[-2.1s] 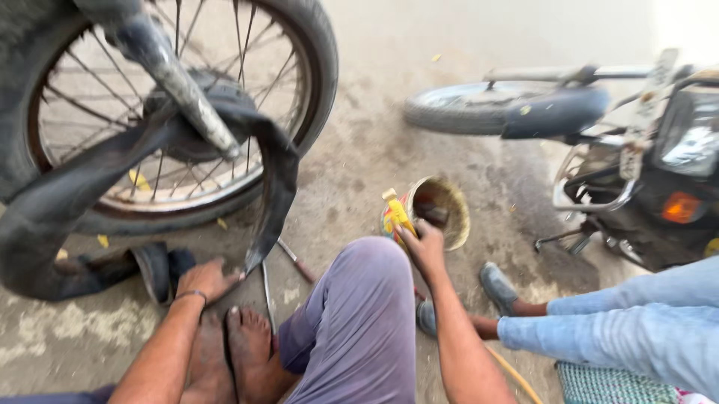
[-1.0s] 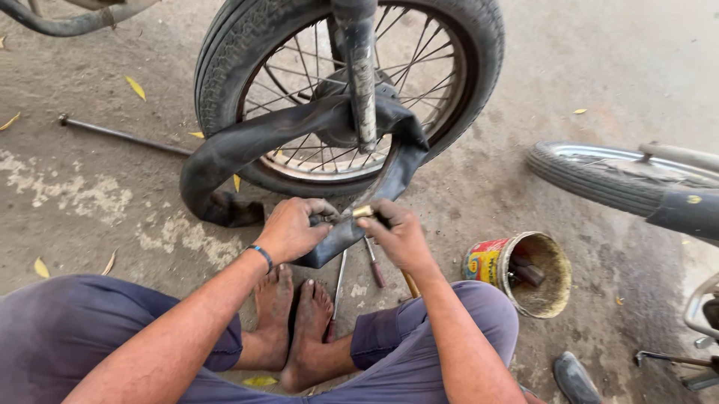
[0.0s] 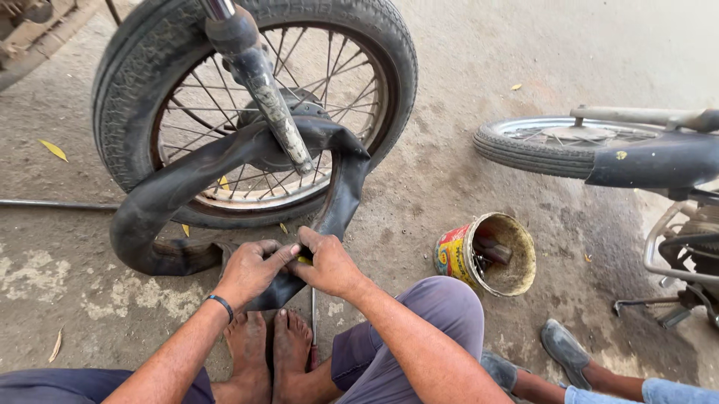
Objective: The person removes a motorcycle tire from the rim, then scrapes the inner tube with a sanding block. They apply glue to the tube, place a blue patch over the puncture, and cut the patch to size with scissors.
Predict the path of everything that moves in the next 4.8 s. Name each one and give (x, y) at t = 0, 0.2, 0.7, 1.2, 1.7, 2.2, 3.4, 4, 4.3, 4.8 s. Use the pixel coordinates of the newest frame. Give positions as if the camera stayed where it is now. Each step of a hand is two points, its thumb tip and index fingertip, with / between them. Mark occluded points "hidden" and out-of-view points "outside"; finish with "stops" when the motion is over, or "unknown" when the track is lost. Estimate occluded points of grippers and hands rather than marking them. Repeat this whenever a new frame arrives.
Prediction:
black rubber inner tube: (185, 180) (185, 176) (218, 149) (200, 165) (187, 173) (227, 158) (326, 102) (206, 147) (134, 114) (158, 154)
yellow air hose with nozzle: (303, 259) (303, 260) outside outside outside (492, 390) (300, 291) stops
left hand: (294, 250)/(287, 260) (294, 251)/(284, 256) (281, 260)/(289, 250) (297, 266)/(295, 275) (301, 268)/(298, 276) (258, 142)/(233, 111) (413, 147)/(394, 110) (161, 276)/(114, 277) (101, 188)/(61, 184) (123, 234)/(82, 240)
right hand: (289, 263)/(305, 250) (291, 266)/(305, 252) (281, 273)/(292, 257) (301, 278)/(307, 264) (302, 280)/(307, 266) (295, 294)/(300, 280) (360, 86)/(352, 99) (381, 126)/(404, 102) (376, 164)/(388, 164) (351, 134)/(362, 125)

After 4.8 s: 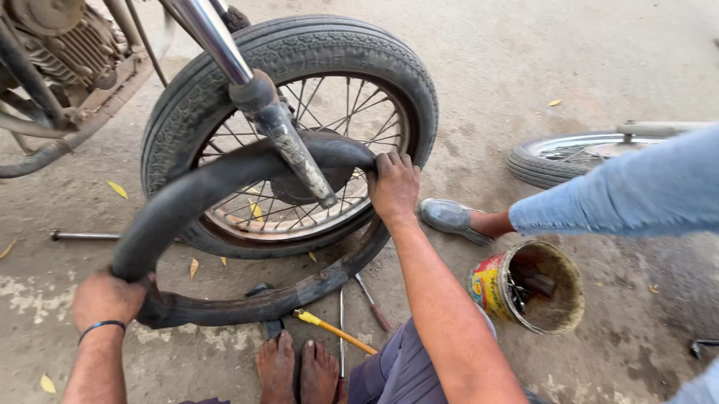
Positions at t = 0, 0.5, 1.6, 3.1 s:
black rubber inner tube: (185, 196) (228, 194) (192, 208) (227, 225)
left hand: (155, 271)/(120, 277) (219, 290)/(190, 279) (198, 285)/(182, 284) (258, 325)/(263, 296)
right hand: (370, 169)/(381, 159) (408, 186)/(439, 159) (246, 377)/(249, 311) (301, 361)/(304, 341)

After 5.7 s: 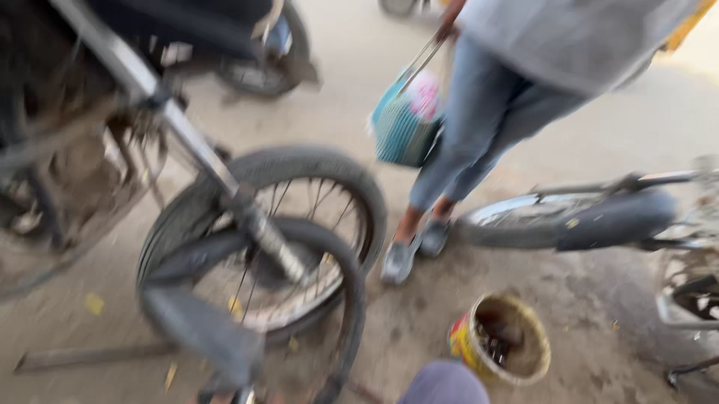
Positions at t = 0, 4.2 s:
left hand: (237, 358)/(241, 345) outside/(221, 389)

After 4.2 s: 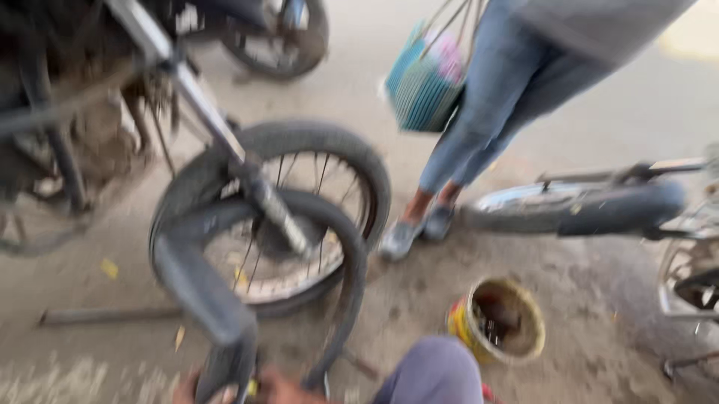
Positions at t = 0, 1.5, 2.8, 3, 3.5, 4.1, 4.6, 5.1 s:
black rubber inner tube: (197, 286) (181, 291) (182, 303) (184, 300) (161, 308) (158, 300) (148, 299) (155, 295)
yellow air hose with nozzle: hidden (245, 403) outside outside (256, 388) (251, 400) (403, 279) (371, 325)
left hand: (234, 366)/(227, 349) outside/(222, 389) outside/(226, 403) outside/(227, 398) outside/(183, 394) (232, 373)/(222, 360) outside outside/(288, 401)

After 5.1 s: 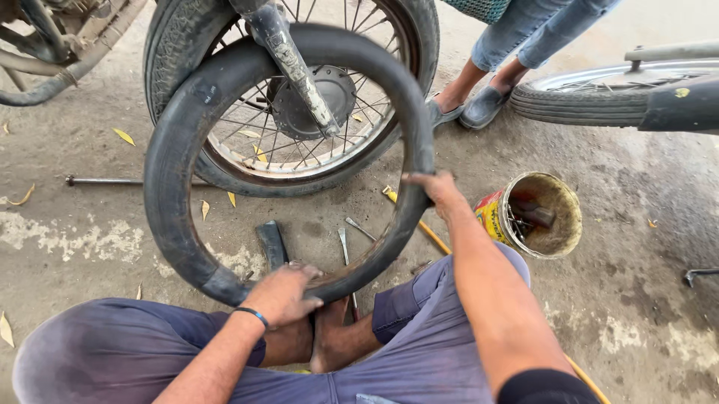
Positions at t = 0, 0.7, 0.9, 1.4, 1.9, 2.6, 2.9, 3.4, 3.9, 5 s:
black rubber inner tube: (172, 157) (107, 169) (88, 204) (206, 191) (240, 194) (275, 190) (273, 194) (275, 184) (212, 169) (279, 157)
left hand: (322, 304)/(316, 268) (178, 387)/(124, 319) (196, 321)/(55, 312) (241, 286)/(231, 254) (239, 266)/(257, 250) (289, 290)/(292, 280) (290, 293)/(296, 286) (287, 291)/(291, 281) (166, 275)/(178, 251) (268, 242)/(283, 229)
right hand: (403, 170)/(409, 172) (95, 167)/(159, 154) (69, 165)/(135, 156) (196, 149)/(226, 123) (233, 157)/(247, 141) (272, 204)/(286, 188) (273, 220)/(284, 206) (274, 206)/(294, 193) (377, 186)/(391, 168) (482, 252)/(489, 246)

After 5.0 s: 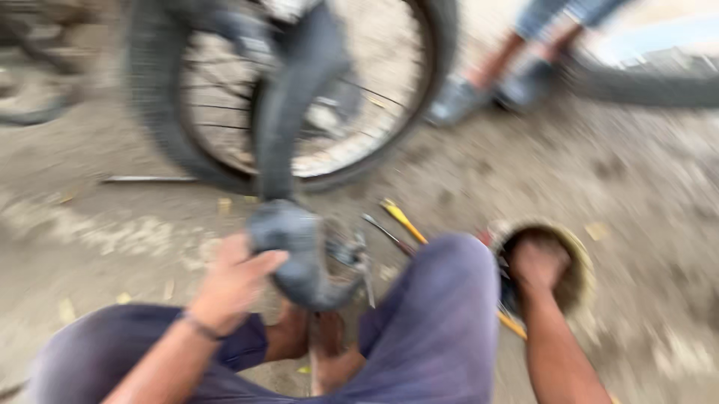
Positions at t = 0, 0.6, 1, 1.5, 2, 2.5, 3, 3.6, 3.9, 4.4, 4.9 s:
black rubber inner tube: (279, 168) (256, 168) (258, 177) (261, 167) (277, 151) (289, 163) (287, 160) (304, 160) (301, 155) (281, 171) (276, 175)
wooden sanding block with maroon sandpaper: hidden (595, 266) (303, 214) (321, 239) (308, 211) (359, 209) (355, 210) (364, 216) (338, 221) (349, 256) (332, 257)
left hand: (269, 260)/(285, 245) (250, 229)/(240, 190) (305, 265)/(299, 249) (292, 227)/(287, 224) (299, 220)/(295, 201) (333, 235)/(340, 204) (324, 236)/(332, 200) (335, 246)/(346, 216) (330, 241)/(336, 221) (270, 230)/(270, 213) (289, 240)/(285, 230)
right hand: (517, 253)/(526, 246) (587, 274)/(595, 252) (296, 229)/(305, 204) (313, 233)/(320, 207) (313, 226)/(298, 212) (376, 179)/(359, 174) (383, 178)/(366, 174) (372, 191)/(385, 156) (342, 206)/(370, 155) (338, 215)/(329, 212) (316, 226)/(317, 226)

